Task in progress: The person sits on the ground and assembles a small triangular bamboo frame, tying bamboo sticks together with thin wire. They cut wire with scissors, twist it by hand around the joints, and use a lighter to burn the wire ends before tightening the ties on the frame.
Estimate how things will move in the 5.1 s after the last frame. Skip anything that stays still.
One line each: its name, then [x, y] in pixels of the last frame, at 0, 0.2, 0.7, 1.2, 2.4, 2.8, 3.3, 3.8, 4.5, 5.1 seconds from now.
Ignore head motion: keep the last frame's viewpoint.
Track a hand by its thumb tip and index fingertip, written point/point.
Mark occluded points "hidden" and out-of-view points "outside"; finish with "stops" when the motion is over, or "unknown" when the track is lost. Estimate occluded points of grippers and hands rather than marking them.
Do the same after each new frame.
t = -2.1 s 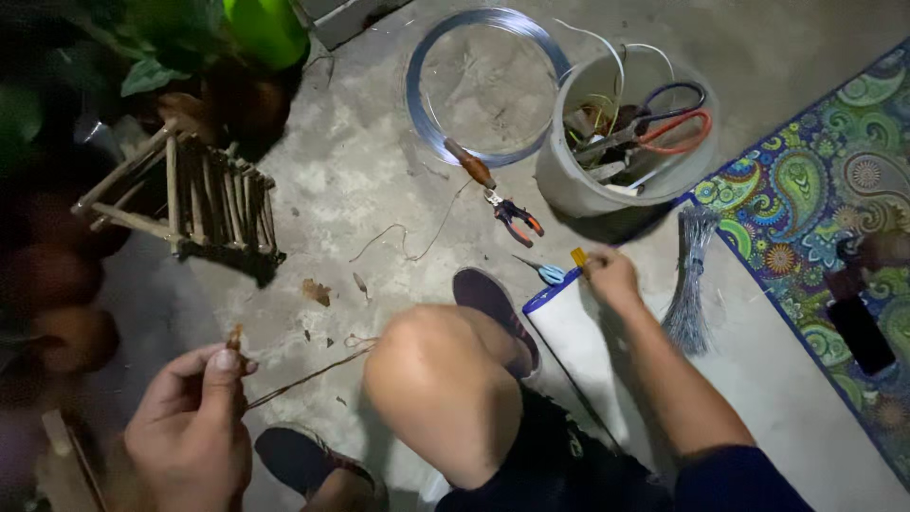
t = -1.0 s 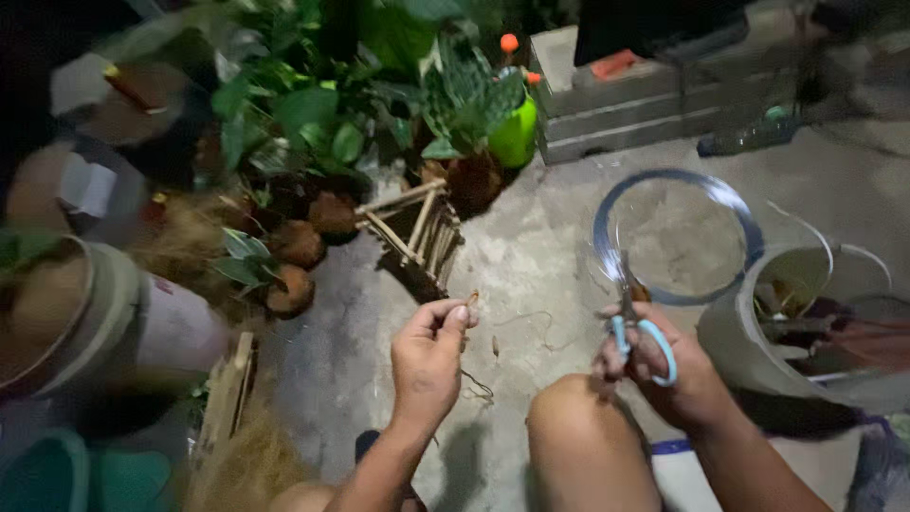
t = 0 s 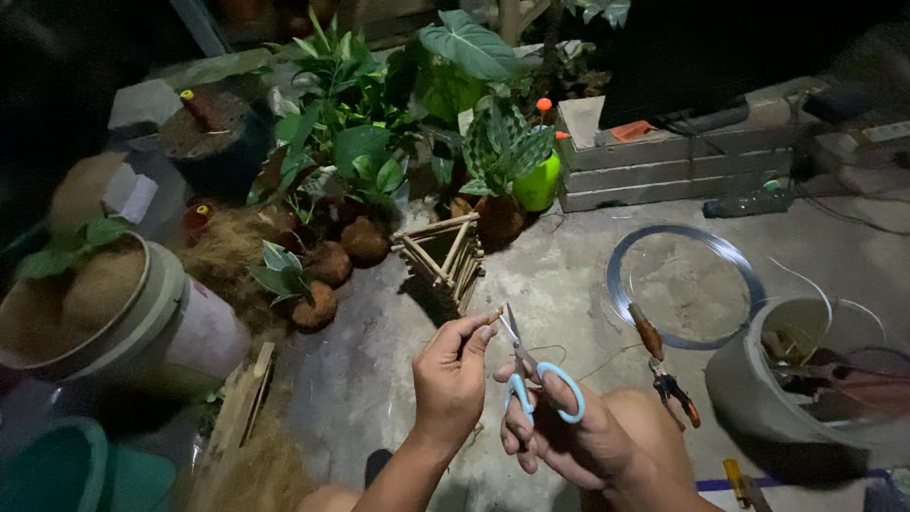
length of brown twine: [492, 320] [499, 317] [497, 326] [496, 329] [529, 406] [550, 367] [546, 370] [550, 367] stops
left hand: [485, 327]/[488, 318] [491, 328]/[494, 319] [490, 334]/[496, 328] [486, 336]/[493, 332] [527, 358]/[533, 365] [540, 362]/[543, 367] [536, 365]/[538, 365] [541, 363]/[544, 374] [541, 361]/[546, 370] [535, 356]/[543, 364]
right hand: [556, 374]/[503, 375] [550, 370]/[503, 369] [533, 377]/[499, 370] [540, 376]/[508, 368] [598, 353]/[589, 353] [557, 372]/[552, 364] [558, 369]/[550, 375] [556, 373]/[554, 365] [559, 369]/[556, 368] [559, 365]/[555, 361]

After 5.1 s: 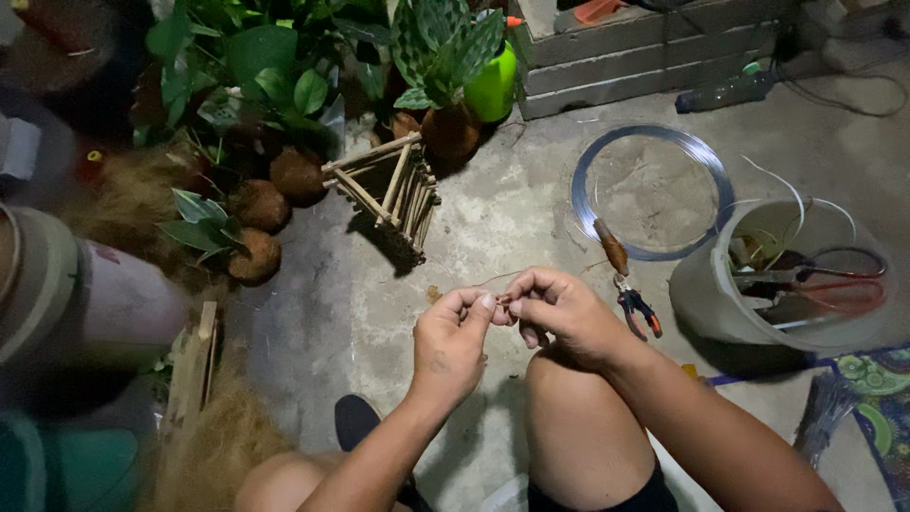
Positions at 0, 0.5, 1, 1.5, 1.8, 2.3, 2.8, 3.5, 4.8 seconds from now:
yellow lighter: [690, 371] [690, 371] [690, 371] [690, 371] [690, 371] [705, 377] [662, 243] [481, 278] [498, 295]
length of brown twine: [502, 302] [495, 298] [494, 299] [478, 362] [484, 368] [476, 356] [451, 353] [442, 288] [444, 272]
left hand: [485, 299]/[496, 307] [481, 292]/[493, 306] [477, 291]/[488, 301] [462, 310]/[468, 316] [454, 323]/[457, 324] [448, 315]/[452, 314] [432, 287]/[443, 295] [428, 280]/[441, 284] [427, 269]/[436, 272]
right hand: [515, 307]/[510, 302] [509, 307]/[503, 306] [507, 310]/[506, 313] [704, 340]/[700, 343] [749, 401]/[748, 401] [686, 379]/[702, 376] [665, 253]/[671, 244] [458, 285]/[454, 281] [504, 258]/[481, 283]

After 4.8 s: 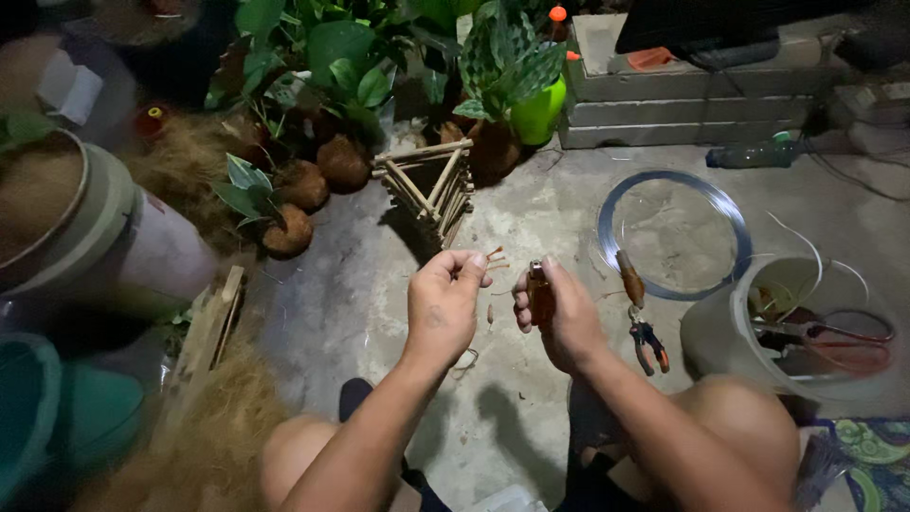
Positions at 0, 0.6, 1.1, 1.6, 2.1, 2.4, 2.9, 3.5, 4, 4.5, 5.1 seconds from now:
yellow lighter: [540, 292] [524, 292] [517, 290] [521, 290] [515, 292] [516, 293] [523, 290] [523, 290] [521, 292] [550, 267] [543, 300]
length of brown twine: [492, 265] [491, 263] [493, 266] [491, 267] [492, 274] [493, 277] [498, 283] [499, 284] [499, 283] [489, 262] [382, 259]
left hand: [479, 259]/[483, 264] [478, 255]/[482, 261] [480, 259]/[484, 265] [479, 259]/[483, 264] [482, 267]/[486, 274] [482, 268]/[486, 274] [489, 274]/[492, 283] [489, 274]/[493, 282] [490, 275]/[494, 283] [479, 253]/[487, 260] [52, 45]/[76, 70]
right hand: [548, 261]/[522, 281] [528, 268]/[516, 289] [527, 266]/[508, 287] [530, 262]/[514, 289] [528, 263]/[516, 301] [528, 266]/[518, 302] [533, 263]/[516, 292] [536, 262]/[519, 293] [533, 264]/[518, 296] [533, 270]/[507, 254] [522, 320]/[517, 311]

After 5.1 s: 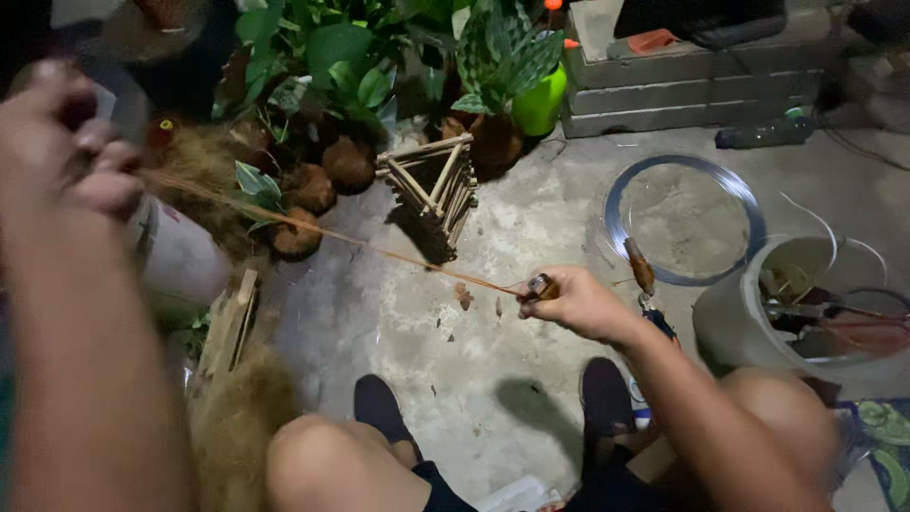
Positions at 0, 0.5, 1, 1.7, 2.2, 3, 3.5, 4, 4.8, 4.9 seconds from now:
yellow lighter: [545, 287] [581, 277] [534, 293] [575, 267] [544, 269] [564, 275] [562, 284] [536, 312] [556, 279] [555, 277]
length of brown twine: [384, 253] [460, 308] [525, 356] [519, 286] [508, 295] [510, 273] [512, 269] [507, 274] [506, 294] [506, 295]
left hand: [56, 61]/[81, 84] [315, 231]/[273, 216] [521, 328]/[517, 277] [501, 289]/[508, 296] [504, 293]/[515, 296] [498, 285]/[504, 276] [503, 280]/[513, 283] [499, 281]/[503, 289] [497, 301]/[496, 297] [497, 302]/[497, 298]
right hand: [526, 308]/[521, 300] [555, 298]/[556, 286] [517, 320]/[518, 309] [548, 277]/[542, 282] [520, 284]/[520, 290] [532, 281]/[526, 264] [523, 286]/[520, 277] [516, 311]/[510, 292] [520, 289]/[517, 287] [521, 289]/[518, 284]

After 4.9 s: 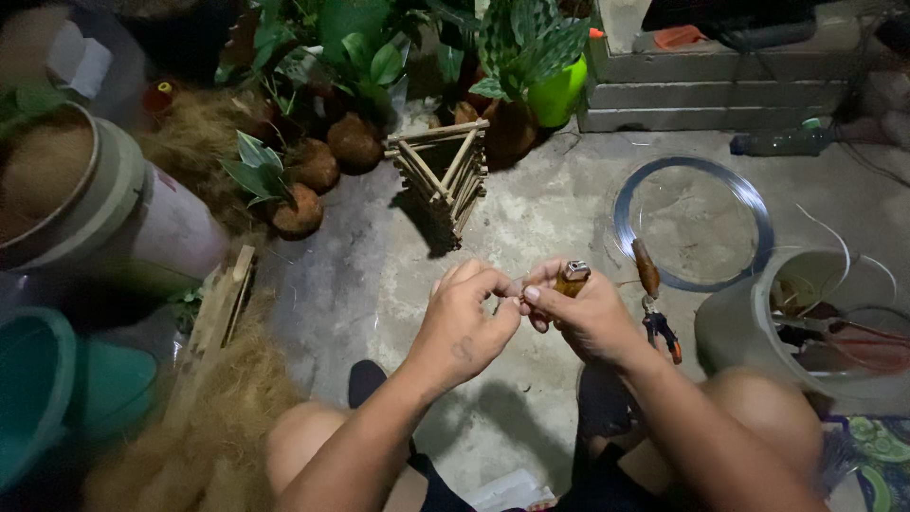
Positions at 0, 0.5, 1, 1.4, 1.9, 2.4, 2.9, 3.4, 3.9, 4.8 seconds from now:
yellow lighter: [572, 280] [568, 293] [538, 311] [548, 303] [559, 290] [551, 296] [566, 292] [568, 292] [563, 300] [542, 334]
length of brown twine: [520, 296] [518, 297] [511, 295] [513, 294] [512, 297] [516, 295] [524, 284] [524, 282] [502, 276] [507, 320]
left hand: [512, 303]/[512, 299] [510, 302]/[508, 297] [508, 295]/[504, 293] [508, 292]/[509, 291] [506, 292]/[508, 297] [512, 297]/[510, 295] [511, 295]/[511, 295] [515, 295]/[513, 296] [497, 277]/[503, 281] [505, 325]/[501, 319]
right hand: [535, 290]/[532, 285] [529, 299]/[519, 291] [516, 306]/[511, 291] [521, 302]/[516, 295] [526, 298]/[516, 291] [524, 296]/[521, 290] [532, 293]/[534, 263] [530, 294]/[528, 295] [522, 298]/[524, 294] [521, 326]/[517, 314]

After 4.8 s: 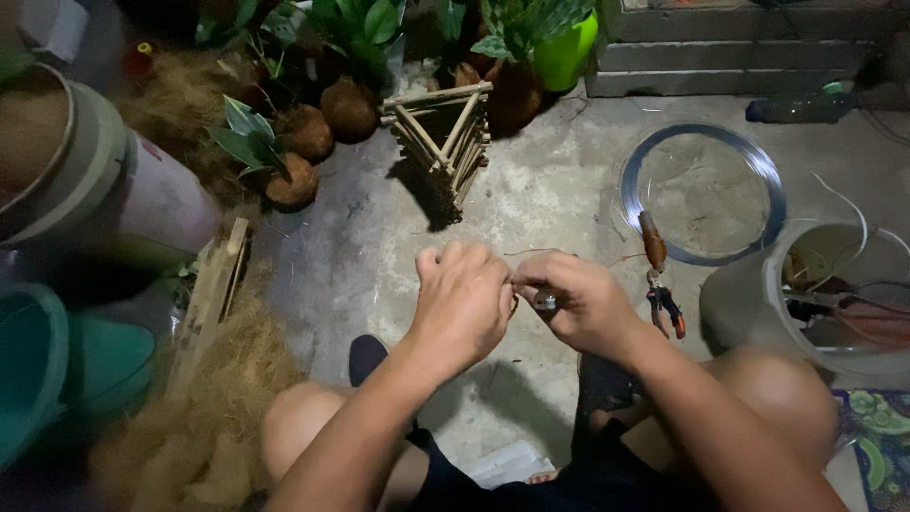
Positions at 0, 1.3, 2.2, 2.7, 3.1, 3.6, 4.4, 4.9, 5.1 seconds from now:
yellow lighter: [546, 300] [535, 294] [566, 267] [575, 250] [568, 252] [564, 258] [567, 257] [574, 248] [579, 244]
length of brown twine: [510, 286] [513, 309] [521, 298] [522, 281] [528, 264] [530, 266] [524, 294] [526, 281] [525, 277]
left hand: [508, 291]/[504, 285] [507, 278]/[506, 275] [510, 276]/[512, 271] [497, 268]/[500, 242] [527, 275]/[531, 258] [529, 271]/[526, 271] [523, 266]/[518, 272] [516, 269]/[515, 280] [516, 269]/[515, 280]
right hand: [525, 292]/[520, 279] [527, 288]/[516, 267] [534, 280]/[526, 281] [540, 261]/[533, 266] [536, 261]/[530, 268] [534, 266]/[532, 274] [535, 260]/[534, 269] [543, 250]/[537, 260] [550, 242]/[541, 251]

